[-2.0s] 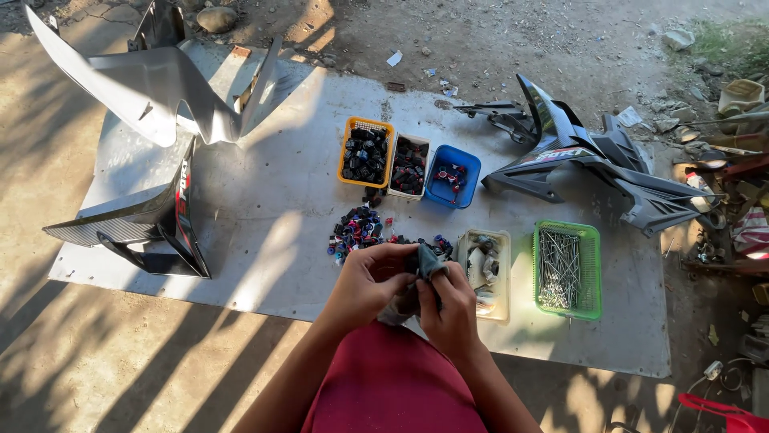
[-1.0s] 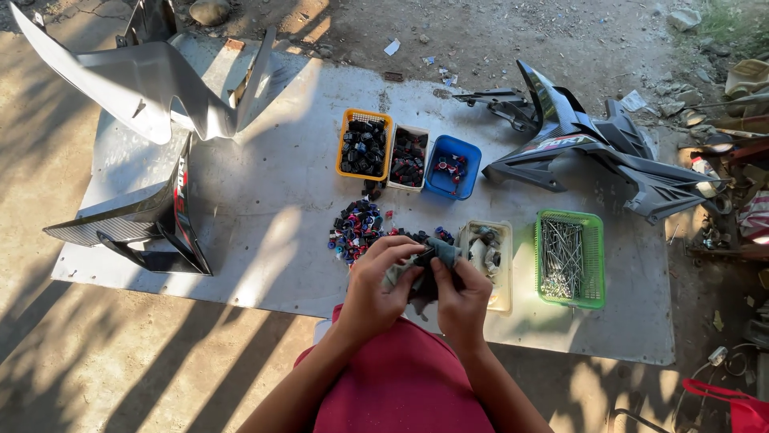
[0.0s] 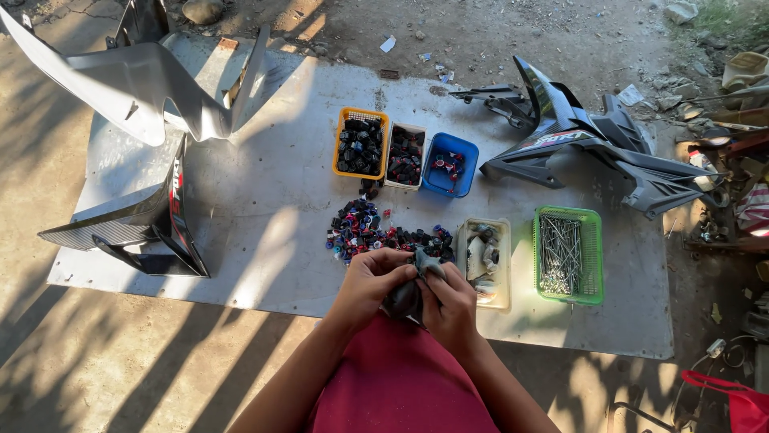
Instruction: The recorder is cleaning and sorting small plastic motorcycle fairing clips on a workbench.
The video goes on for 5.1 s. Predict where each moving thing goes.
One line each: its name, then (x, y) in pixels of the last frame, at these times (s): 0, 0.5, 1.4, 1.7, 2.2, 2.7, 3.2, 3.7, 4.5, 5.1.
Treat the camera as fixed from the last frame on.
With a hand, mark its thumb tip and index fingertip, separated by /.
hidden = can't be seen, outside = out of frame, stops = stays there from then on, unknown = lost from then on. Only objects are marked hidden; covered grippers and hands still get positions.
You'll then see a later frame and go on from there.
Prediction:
grey-green cleaning rag: (416, 279) (402, 268) (401, 236) (406, 247) (405, 230) (448, 199) (432, 235) (417, 257) (412, 245) (402, 252)
small dark plastic clip: hidden hidden hidden hidden hidden (387, 204) (396, 218) (409, 238) (405, 221) (398, 221)
left hand: (417, 272)/(416, 257) (399, 249)/(401, 244) (370, 151)/(364, 141) (373, 158)/(371, 144) (370, 216)/(366, 210) (383, 210)/(386, 203) (417, 250)/(421, 251) (405, 237)/(408, 244) (397, 216)/(415, 223) (392, 219)/(409, 227)
right hand: (419, 273)/(418, 284) (410, 263)/(402, 256) (419, 231)/(421, 223) (417, 252)/(418, 247) (424, 231)/(432, 248) (485, 223)/(469, 225) (430, 242)/(439, 223) (418, 241)/(413, 237) (413, 232)/(413, 231) (407, 227)/(404, 225)

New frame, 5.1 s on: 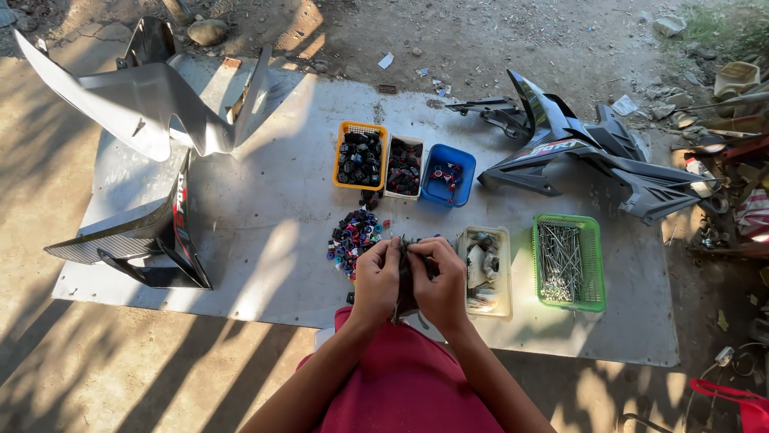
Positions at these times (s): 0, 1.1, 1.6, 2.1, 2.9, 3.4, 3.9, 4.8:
grey-green cleaning rag: (406, 274) (369, 282) (407, 280) (406, 284) (400, 286) (389, 287) (405, 281) (414, 291)
small dark plastic clip: (401, 244) hidden (401, 262) (404, 261) (396, 257) (384, 262) (392, 261) (406, 259)
left hand: (396, 243)/(412, 250) (364, 266)/(367, 258) (400, 270)/(399, 263) (401, 261)/(403, 266) (390, 255)/(396, 262) (376, 253)/(382, 259) (400, 265)/(403, 246) (407, 264)/(403, 254)
right hand: (410, 251)/(407, 249) (372, 268)/(372, 268) (413, 260)/(408, 260) (417, 269)/(413, 268) (405, 267)/(402, 269) (390, 273)/(387, 273) (410, 260)/(404, 257) (411, 277)/(412, 263)

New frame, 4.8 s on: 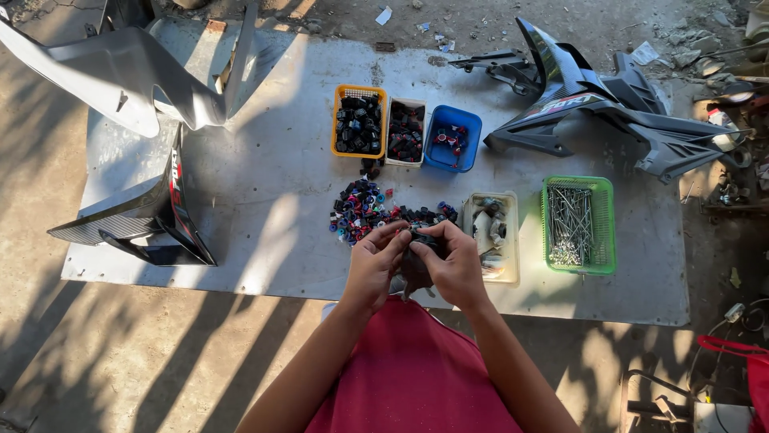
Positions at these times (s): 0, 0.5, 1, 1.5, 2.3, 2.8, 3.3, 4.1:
grey-green cleaning rag: (417, 262) (438, 258) (416, 262) (418, 253) (414, 237) (409, 237) (406, 245) (428, 248)
small dark plastic clip: (407, 230) (397, 230) (414, 230) (409, 223) (403, 181) hidden hidden hidden
teal round plastic cap: hidden hidden hidden hidden hidden (383, 189) (395, 207) (428, 260)
left hand: (409, 235)/(405, 224) (409, 236)/(395, 217) (409, 236)/(414, 223) (412, 235)/(414, 215) (406, 180)/(400, 179) (375, 189)/(376, 188) (381, 202)/(379, 197) (421, 254)/(425, 253)
right hand: (413, 248)/(414, 234) (441, 236)/(437, 230) (422, 249)/(415, 236) (420, 231)/(411, 224) (423, 220)/(420, 215) (424, 224)/(420, 216) (416, 241)/(417, 238) (410, 277)/(407, 268)

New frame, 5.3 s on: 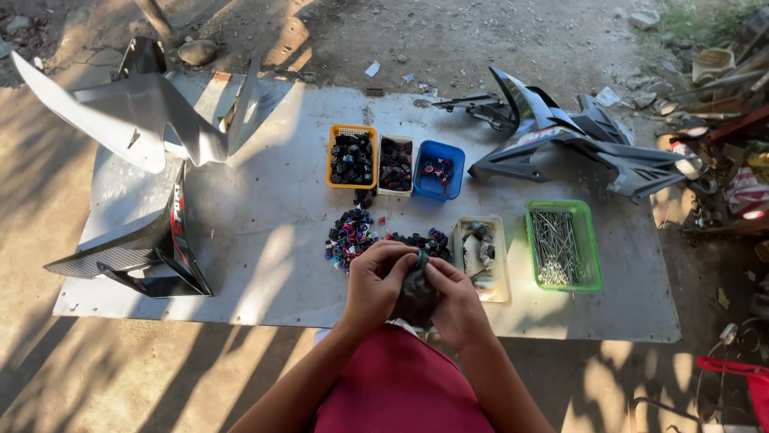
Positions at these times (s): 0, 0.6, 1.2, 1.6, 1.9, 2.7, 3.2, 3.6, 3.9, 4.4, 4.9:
grey-green cleaning rag: (416, 291) (413, 290) (415, 296) (416, 294) (422, 276) (429, 250) (441, 219) (417, 214) (422, 231) (452, 220) (460, 223)
teal round plastic cap: (419, 257) (418, 257) (412, 266) (408, 271) (427, 253) (436, 149) stops
black plastic clip: hidden hidden hidden hidden hidden hidden (433, 201) (413, 220) (413, 223) (437, 222) (432, 219)
left hand: (415, 255)/(419, 250) (420, 266)/(410, 247) (409, 272)/(417, 259) (415, 274)/(411, 251) (429, 246)/(428, 230) (430, 215)/(428, 204) (438, 207)/(437, 193) (422, 227)/(417, 212) (421, 232)/(414, 215) (449, 240)/(450, 215) (439, 238)/(436, 208)
right hand: (428, 268)/(421, 260) (421, 278)/(419, 274) (413, 282)/(412, 273) (413, 268)/(423, 281) (444, 243)/(428, 260) (449, 246)/(444, 246) (452, 213)/(456, 212) (428, 226)/(426, 221) (428, 230)/(423, 225) (455, 215)/(451, 208) (462, 219)/(458, 202)

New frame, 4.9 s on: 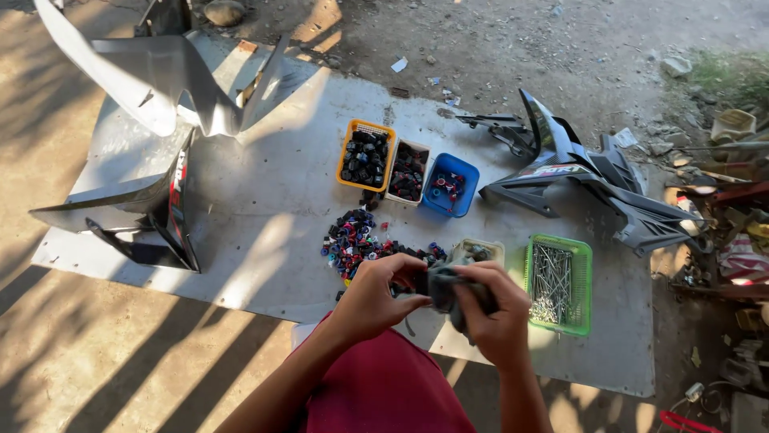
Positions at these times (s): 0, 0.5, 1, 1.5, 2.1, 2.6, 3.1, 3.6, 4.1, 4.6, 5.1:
grey-green cleaning rag: (452, 293) (423, 301) (413, 291) (411, 282) (431, 297) (441, 289) (429, 276) (409, 270) (401, 287) (411, 271) (439, 254)
black plastic clip: (422, 281) (415, 282) (408, 283) (403, 283) (434, 269) (436, 278) (424, 269) hidden hidden hidden hidden
black and red plastic clip: hidden hidden hidden hidden hidden hidden hidden hidden hidden (405, 226) (429, 256)
left hand: (425, 305)/(429, 270) (420, 304)/(426, 275) (410, 296)/(417, 266) (406, 303)/(408, 276) (439, 287)/(444, 255) (445, 299)/(448, 263) (423, 278)/(432, 267) (397, 218)/(398, 220) (410, 206)/(406, 204) (407, 231)/(405, 224) (427, 265)/(435, 257)
right hand: (455, 289)/(455, 270) (423, 288)/(419, 285) (407, 293)/(403, 291) (425, 268)/(421, 268) (442, 288)/(449, 284) (450, 274)/(452, 269) (441, 267)/(435, 258) (424, 258)/(417, 251) (417, 287)/(414, 281) (430, 273)/(443, 261) (436, 261)/(439, 250)

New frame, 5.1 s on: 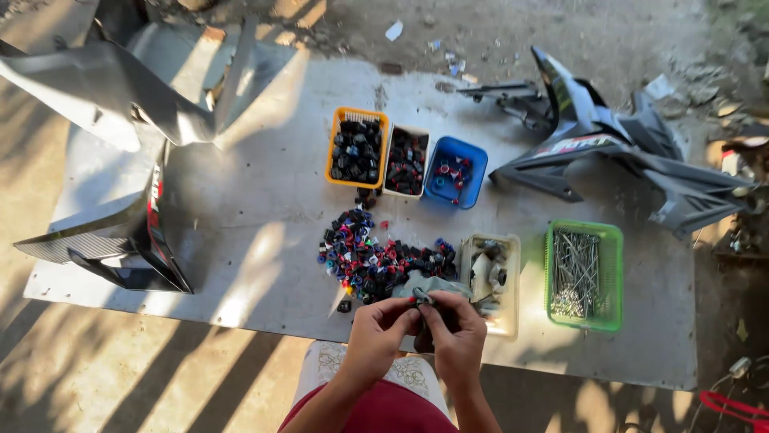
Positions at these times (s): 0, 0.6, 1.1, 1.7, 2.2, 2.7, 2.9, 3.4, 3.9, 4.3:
grey-green cleaning rag: (428, 301) (435, 347) (419, 328) (423, 326) (426, 367) (410, 356) (414, 357) (421, 303) (418, 291) (415, 295)
black and red plastic clip: (416, 303) (426, 310) (415, 307) (403, 300) (420, 311) (406, 317) (401, 292) (393, 251) hidden hidden
left hand: (414, 317)/(424, 303) (420, 318)/(438, 310) (420, 313)/(426, 297) (397, 299)/(407, 283) (418, 318)/(419, 305) (411, 329)/(410, 321) (407, 323)/(412, 315) (401, 258)/(393, 254) (413, 224)/(410, 218) (402, 240)/(403, 232)
right hand: (425, 310)/(428, 296) (459, 318)/(452, 313) (421, 320)/(428, 310) (446, 294)/(442, 285) (448, 329)/(448, 318) (415, 336)/(413, 327) (419, 322)/(417, 316) (450, 294)/(444, 293) (431, 287)/(431, 284) (440, 290)/(437, 286)

